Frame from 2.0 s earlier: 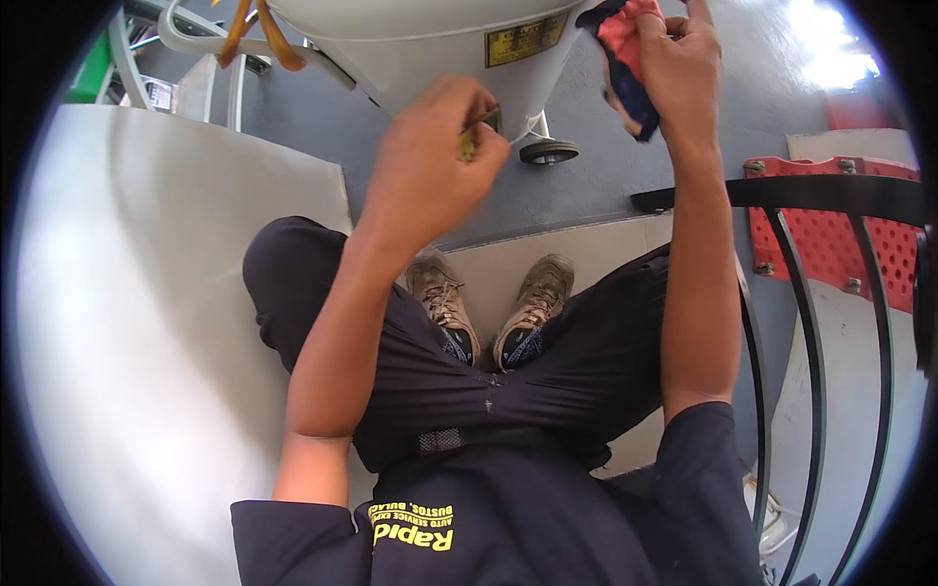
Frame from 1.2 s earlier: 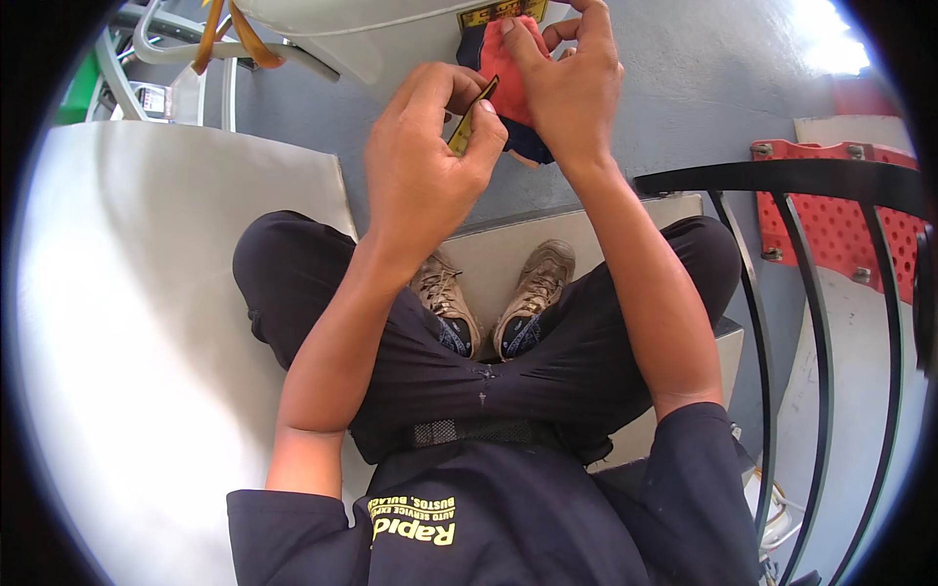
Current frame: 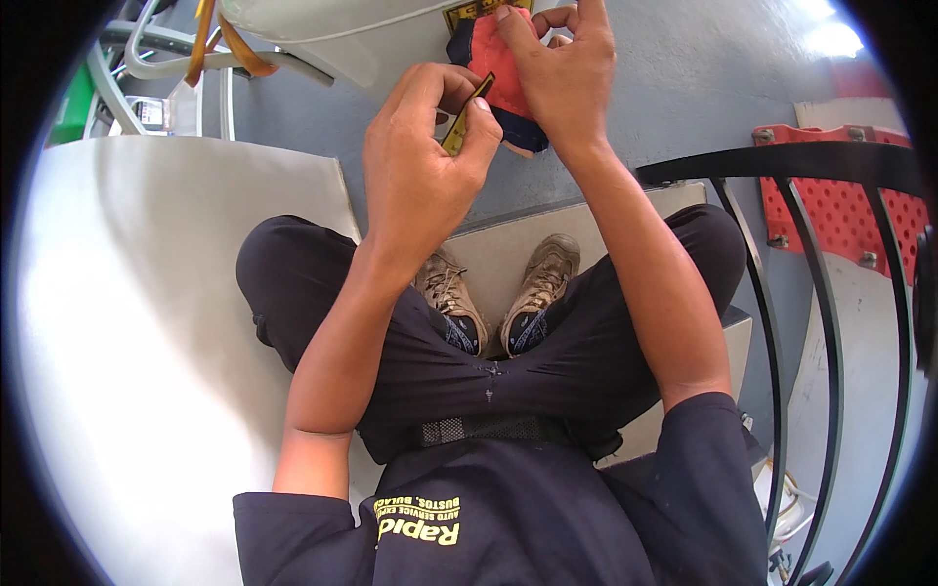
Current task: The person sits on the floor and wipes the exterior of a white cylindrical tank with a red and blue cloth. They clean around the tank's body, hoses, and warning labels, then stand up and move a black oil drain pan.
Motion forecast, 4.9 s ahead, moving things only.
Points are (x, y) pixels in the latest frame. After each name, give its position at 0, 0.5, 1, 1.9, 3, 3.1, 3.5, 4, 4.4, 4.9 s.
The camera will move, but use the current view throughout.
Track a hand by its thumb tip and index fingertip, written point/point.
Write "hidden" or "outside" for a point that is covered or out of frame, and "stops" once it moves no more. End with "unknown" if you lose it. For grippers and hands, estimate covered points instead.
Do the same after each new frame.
red and dark blue cloth: (495, 70) (601, 25) (556, 23) (384, 29) (551, 13) (545, 15) (561, 15) (540, 6) outside (555, 12)
loose yellow warning sticker: (465, 120) (483, 122) (454, 111) (394, 109) (436, 125) (445, 119) (463, 128) (460, 130) (469, 123) (472, 130)
left hand: (483, 104)/(471, 91) (471, 100)/(461, 90) (453, 99)/(440, 95) (398, 100)/(387, 103) (413, 102)/(411, 104) (415, 100)/(412, 102) (426, 103)/(419, 105) (444, 106)/(439, 110) stops
right hand: (513, 7)/outside outside outside (445, 6)/(443, 0) outside outside outside outside outside (572, 13)/outside

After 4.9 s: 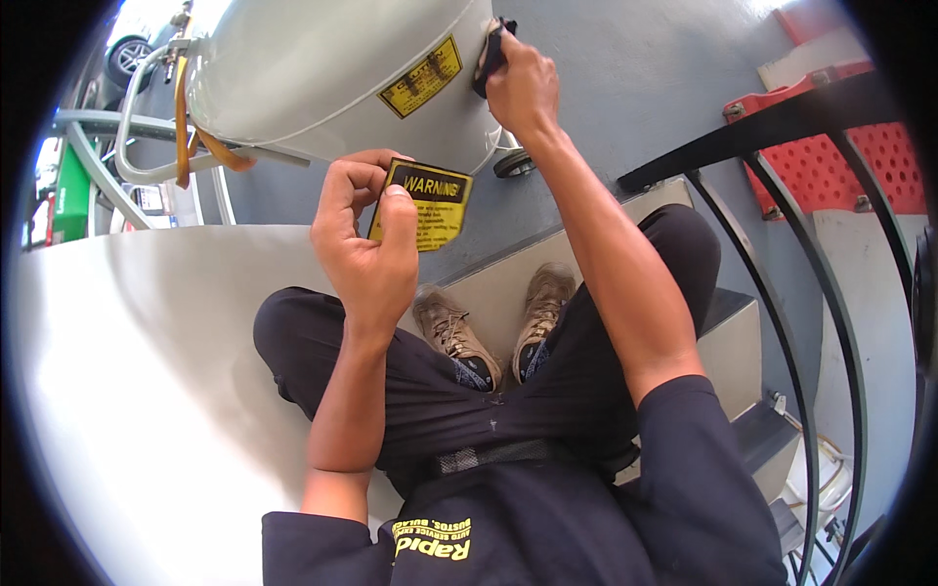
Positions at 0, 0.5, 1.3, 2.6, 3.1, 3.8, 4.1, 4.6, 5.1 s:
red and dark blue cloth: (491, 56) (470, 73) (480, 68) (465, 87) (455, 83) (462, 82) stops
loose yellow warning sticker: (424, 205) (424, 175) (397, 159) (374, 168) (366, 176) stops
left hand: (395, 188)/(389, 192) (411, 163)/(405, 163) (336, 161)/(352, 151) (309, 170)/(328, 160) (310, 175)/(326, 163) (316, 177)/(333, 167) (316, 181)/(335, 165) (310, 181)/(323, 170) (313, 177)/(326, 169)
right hand: (506, 53)/(491, 38) (481, 78)/(481, 36) (488, 78)/(483, 41) (467, 100)/(467, 92) (470, 83)/(469, 73) (466, 69)/(472, 61) (484, 62)/(480, 60) (466, 80)/(468, 75) (462, 85)/(471, 76)

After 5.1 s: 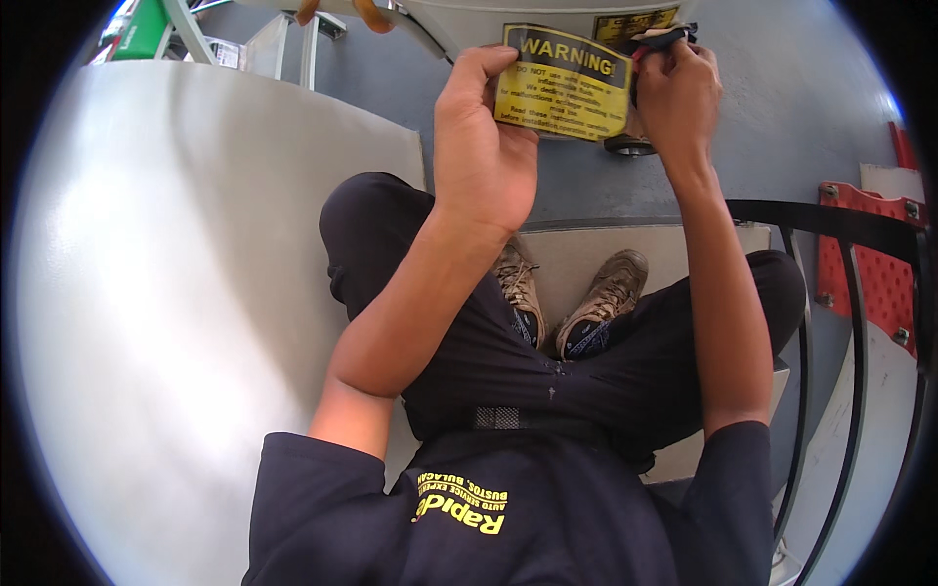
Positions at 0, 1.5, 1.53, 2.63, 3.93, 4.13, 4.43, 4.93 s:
red and dark blue cloth: (654, 41) (651, 38) (654, 37) (654, 41) (651, 72) (657, 56) (652, 58) (657, 70)
loose yellow warning sticker: (564, 84) (579, 87) (583, 88) (582, 85) (572, 89) (577, 93) (571, 95) (570, 96)
right hand: (653, 46)/(657, 43) (676, 45)/(668, 33) (675, 43)/(666, 30) (682, 34)/(673, 21) (682, 33)/(673, 26) (682, 34)/(673, 17) (681, 27)/(669, 9) (693, 24)/(677, 12)

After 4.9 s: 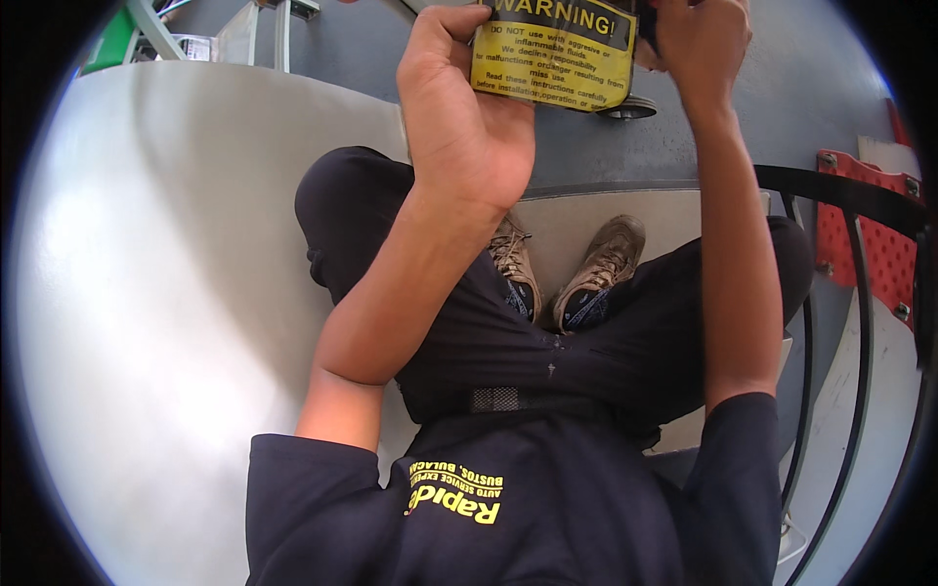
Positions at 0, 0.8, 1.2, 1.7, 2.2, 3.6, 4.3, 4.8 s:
red and dark blue cloth: (648, 26) (657, 16) (662, 18) (660, 21) (664, 7) (657, 27) (644, 10) (609, 2)
loose yellow warning sticker: (554, 51) (567, 53) (571, 54) (561, 57) (592, 60) (575, 58) (548, 54) (539, 50)
left hand: (459, 15)/(499, 3) (471, 12)/(498, 5) (485, 12)/(504, 11) (473, 16)/(496, 14) (489, 7)/(511, 9) (471, 15)/(509, 6) (466, 20)/(502, 11) (466, 21)/(500, 10)

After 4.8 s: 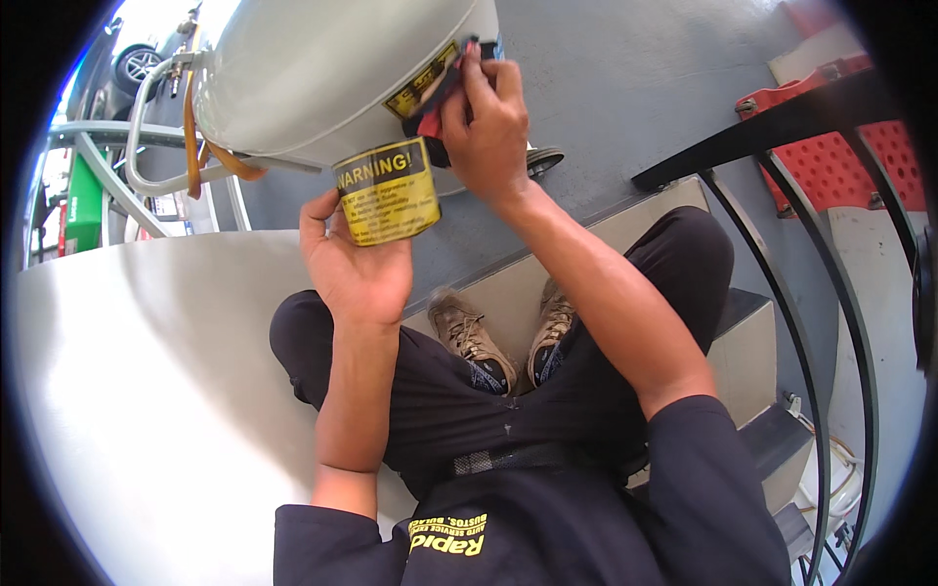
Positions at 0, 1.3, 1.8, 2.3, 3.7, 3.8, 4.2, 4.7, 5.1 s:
red and dark blue cloth: (437, 108) (465, 104) (449, 77) (492, 63) (345, 46) outside (305, 72) outside outside
loose yellow warning sticker: (387, 192) (383, 189) (373, 202) (365, 201) (366, 199) (365, 198) (322, 208) (331, 206) (322, 222)
left hand: (328, 196)/(348, 174) (324, 197)/(346, 174) (324, 206)/(343, 187) (316, 203)/(339, 180) (310, 211)/(328, 184) (307, 210)/(324, 186) (276, 226)/(284, 206) (282, 225)/(287, 205) (272, 242)/(278, 219)
right hand: (461, 89)/(476, 51) (485, 72)/(486, 59) (477, 38)/(470, 25) (492, 50)/(500, 14) (350, 63)/(326, 23) outside (298, 79)/(274, 33) outside outside

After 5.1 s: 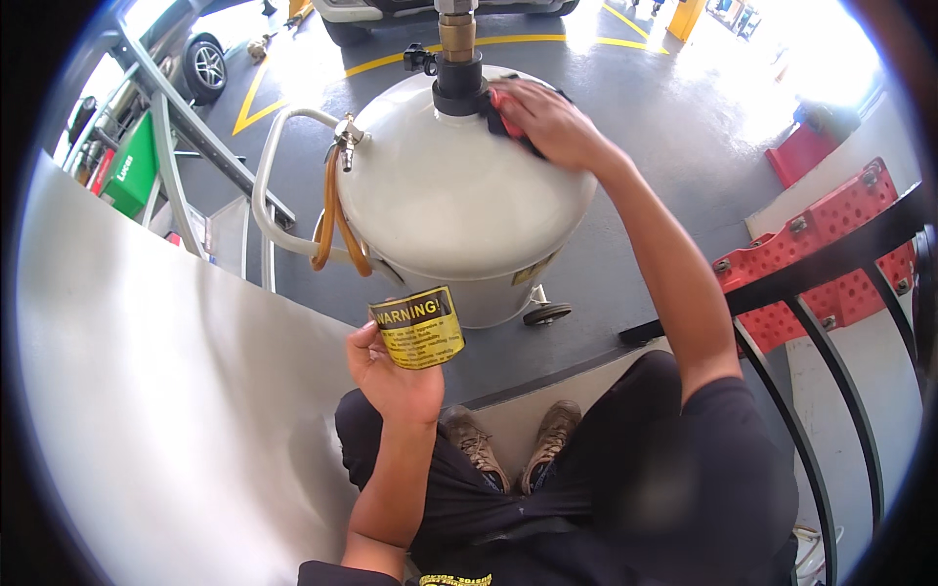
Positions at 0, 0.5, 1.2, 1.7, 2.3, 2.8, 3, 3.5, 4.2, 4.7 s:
red and dark blue cloth: (510, 111) (496, 104) (484, 212) (269, 182) (261, 192) (365, 114) (399, 77) (502, 77) (529, 93) (529, 71)
loose yellow warning sticker: (418, 328) (411, 320) (344, 443) (369, 388) (333, 376) (327, 367) (328, 336) (355, 252) (446, 33) (517, 34)
white wheeled oil drain tank with black pan: (466, 198) (466, 198) (466, 198) (475, 179) (468, 186) (545, 173) (582, 181) (632, 141) (632, 161) (610, 162)
left hand: (364, 329)/(379, 312) (358, 322)/(370, 305) (312, 444)/(304, 438) (352, 396)/(346, 393) (317, 385)/(313, 380) (317, 373)/(313, 368) (320, 345)/(317, 338) (350, 253)/(347, 250) (455, 30)/(466, 33) (510, 33)/(520, 41)
right hand: (504, 115)/(492, 92) (492, 104)/(486, 85) (515, 190)/(496, 179) (280, 203)/(278, 164) (279, 218)/(282, 165) (370, 142)/(387, 115) (408, 108)/(423, 96) (496, 81)/(515, 75) (519, 88)/(525, 94) (518, 45)/(523, 53)

